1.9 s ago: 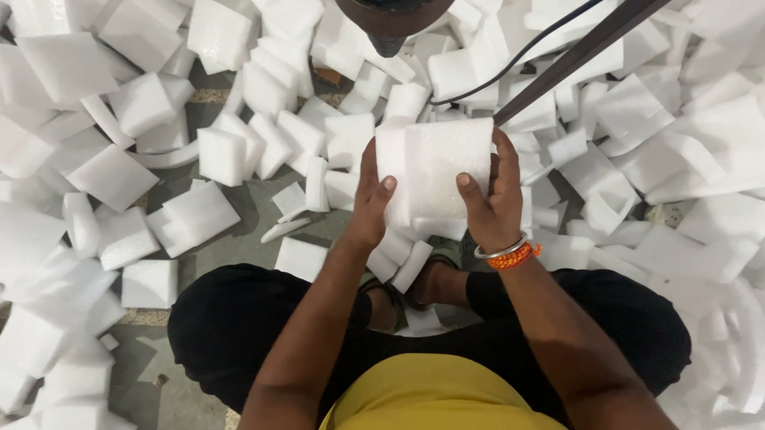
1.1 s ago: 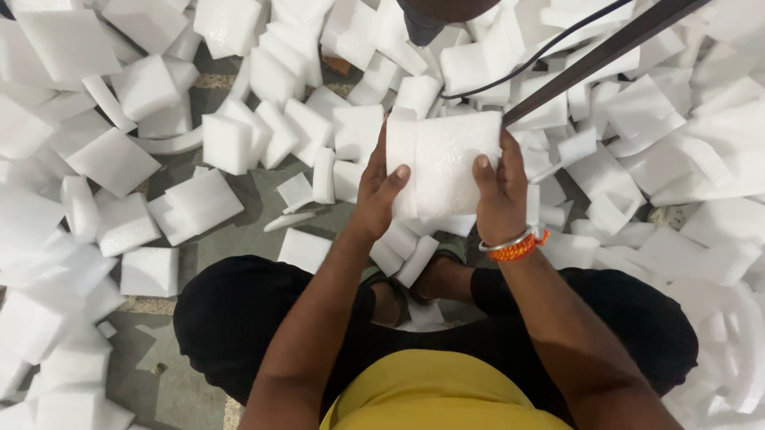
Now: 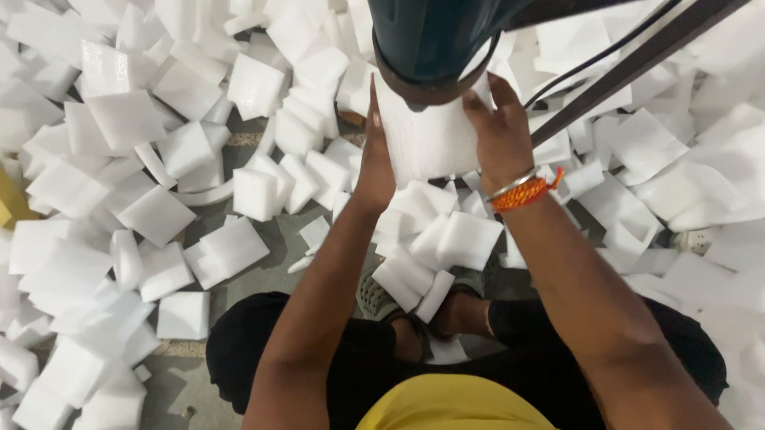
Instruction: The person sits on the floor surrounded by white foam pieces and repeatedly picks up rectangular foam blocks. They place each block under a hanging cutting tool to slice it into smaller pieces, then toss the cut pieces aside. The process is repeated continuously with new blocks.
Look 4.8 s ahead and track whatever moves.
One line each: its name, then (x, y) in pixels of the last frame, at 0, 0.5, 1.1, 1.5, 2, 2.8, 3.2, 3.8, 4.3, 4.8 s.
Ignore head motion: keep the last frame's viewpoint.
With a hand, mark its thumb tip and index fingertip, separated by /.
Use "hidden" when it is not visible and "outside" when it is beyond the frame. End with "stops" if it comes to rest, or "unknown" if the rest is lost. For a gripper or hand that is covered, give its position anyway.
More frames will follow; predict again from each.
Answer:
white foam corner block: (433, 131) (429, 189) (435, 202) (431, 154) (430, 103) (432, 205) (431, 193) (407, 163) (391, 155) (414, 113)
left hand: (376, 113)/(382, 78) (384, 192)/(378, 153) (403, 209)/(382, 170) (386, 160)/(385, 130) (362, 77)/(386, 47) (416, 264)/(371, 176) (423, 250)/(386, 174) (380, 201)/(337, 155) (391, 179)/(318, 155) (377, 102)/(334, 74)
right hand: (468, 94)/(474, 72) (453, 172)/(455, 151) (456, 197)/(474, 155) (461, 139)/(465, 111) (472, 58)/(485, 23) (462, 188)/(461, 165) (467, 176)/(458, 160) (446, 166)/(464, 152) (419, 172)/(465, 134) (461, 85)/(468, 65)

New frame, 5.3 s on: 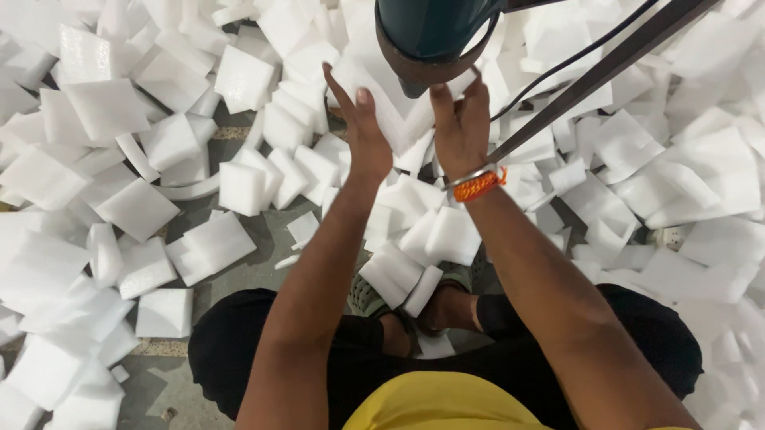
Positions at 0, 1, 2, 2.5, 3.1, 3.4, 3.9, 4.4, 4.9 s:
white foam corner block: (404, 105) outside hidden hidden hidden hidden hidden hidden hidden
flat white foam square: hidden hidden (375, 206) (382, 192) (422, 229) (435, 209) (423, 193) (413, 210) (410, 193)
L-shaped white foam piece: hidden hidden hidden (659, 125) (622, 94) (626, 133) (479, 190) (464, 209) (464, 192)
left hand: (359, 94)/(327, 69) outside (352, 224)/(343, 187) (368, 210)/(374, 168) (413, 241)/(424, 211) (422, 231)/(430, 191) (433, 224)/(407, 184) (427, 222)/(402, 172) (412, 191)/(408, 167)
right hand: (431, 85)/(441, 82) (425, 202)/(428, 196) (484, 208)/(495, 202) (600, 147)/(618, 133) (599, 102)/(624, 95) (642, 143)/(672, 115) (489, 210)/(521, 162) (479, 222)/(501, 170) (483, 191)/(488, 161)

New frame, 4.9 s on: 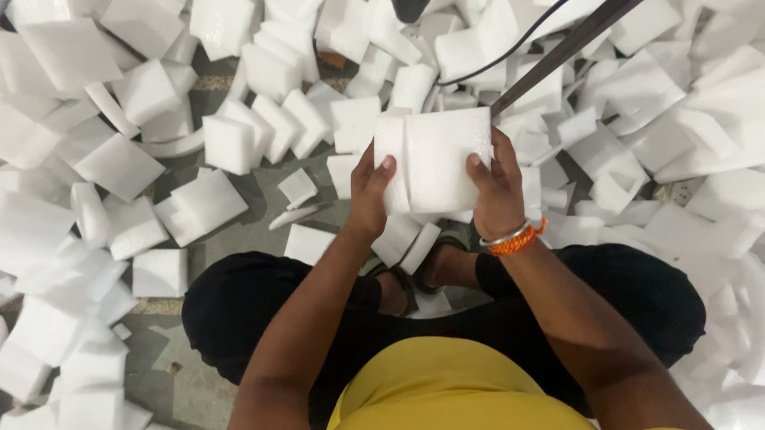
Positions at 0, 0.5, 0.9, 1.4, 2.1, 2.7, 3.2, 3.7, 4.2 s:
flat white foam square: (391, 162) (382, 55) (376, 76) (383, 155) (386, 120) (388, 35) (385, 93) (385, 145) (387, 166)
L-shaped white foam piece: (449, 160) (445, 48) (436, 73) (431, 148) (440, 115) (448, 24) (438, 84) (437, 135) (435, 153)
left hand: (392, 160)/(390, 133) (365, 28)/(382, 1) (360, 47)/(369, 14) (383, 143)/(375, 104) (388, 123)/(373, 87) outside (377, 95)/(365, 61) (408, 214)/(366, 122) (355, 143)/(382, 124)
right hand: (470, 159)/(477, 125) outside (467, 41)/(469, 14) (452, 135)/(451, 114) (460, 119)/(472, 85) outside (454, 93)/(468, 62) (461, 133)/(450, 113) (447, 136)/(470, 88)

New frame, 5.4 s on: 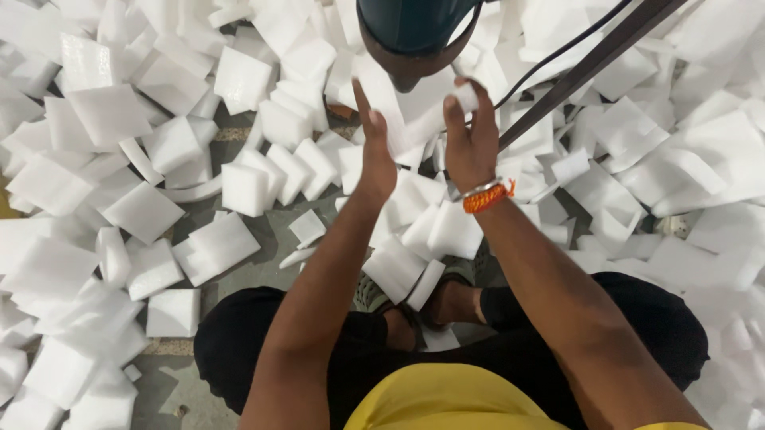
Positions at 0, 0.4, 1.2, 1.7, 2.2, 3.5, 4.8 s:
flat white foam square: (400, 110) (295, 190) hidden hidden hidden hidden hidden
L-shaped white foam piece: (428, 107) (329, 177) hidden hidden hidden hidden hidden
flat white foam square: hidden hidden (364, 219) (391, 215) (350, 215) (416, 202) (426, 193)
L-shaped white foam piece: hidden hidden hidden hidden (646, 136) (542, 183) (475, 189)
left hand: (376, 113)/(357, 81) (289, 213)/(264, 213) (55, 324)/(58, 314) (370, 246)/(362, 200) (334, 230)/(313, 190) (407, 210)/(382, 183) (427, 184)/(415, 151)
right hand: (450, 102)/(460, 86) (367, 245)/(372, 208) (437, 205)/(443, 191) (533, 246)/(540, 225) (637, 153)/(656, 139) (563, 195)/(566, 154) (490, 189)/(506, 149)

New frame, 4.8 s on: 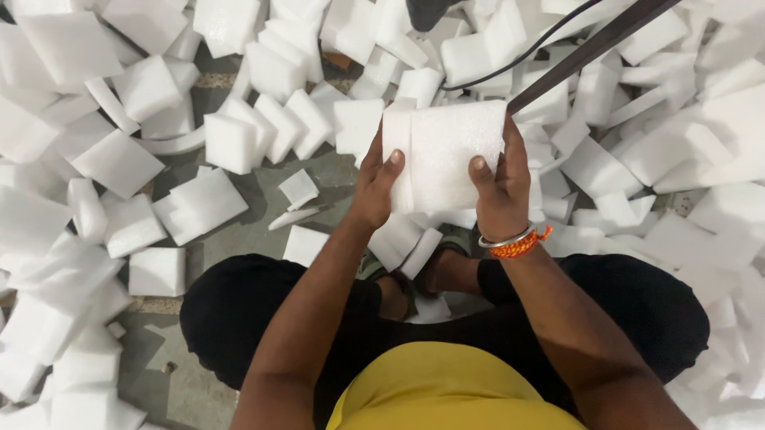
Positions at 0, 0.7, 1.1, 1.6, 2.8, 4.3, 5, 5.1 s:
flat white foam square: (398, 159) (400, 49) (398, 78) (402, 169) (395, 34) (400, 51) (406, 77) (405, 85)
L-shaped white foam piece: (458, 156) (463, 57) (453, 82) (441, 153) (453, 39) (416, 81) (444, 77) (445, 83)
left hand: (403, 148)/(392, 108) outside (380, 58)/(373, 8) (412, 212)/(382, 126) outside (337, 48)/(396, 63) (384, 57)/(398, 57) (385, 66)/(400, 67)
right hand: (474, 157)/(496, 111) outside (475, 48)/(480, 12) (468, 128)/(458, 114) outside (463, 77)/(475, 38) (489, 106)/(490, 77) (487, 117)/(490, 89)

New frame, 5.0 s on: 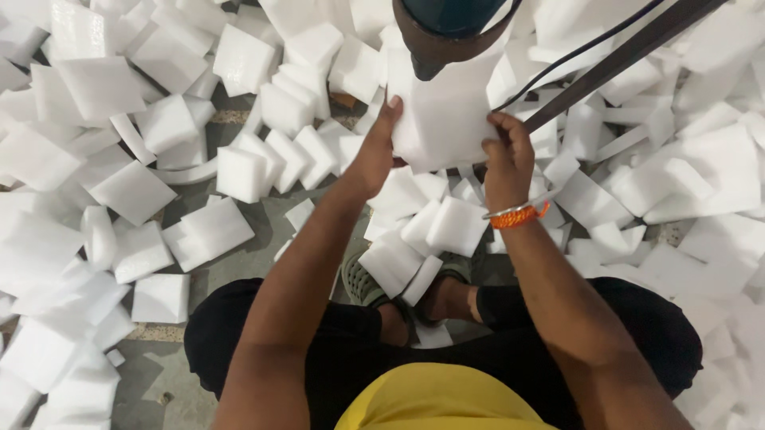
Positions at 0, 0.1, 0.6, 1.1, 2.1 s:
flat white foam square: (412, 119) (411, 126) (419, 158) (385, 206) hidden
L-shaped white foam piece: (447, 117) (448, 122) (463, 145) (413, 191) hidden
left hand: (392, 101)/(404, 99) (393, 109)/(406, 107) (425, 170)/(395, 124) (393, 203)/(372, 178) outside
right hand: (489, 143)/(490, 116) (488, 153)/(489, 127) (470, 158)/(493, 96) (429, 180)/(438, 142) (457, 178)/(458, 168)

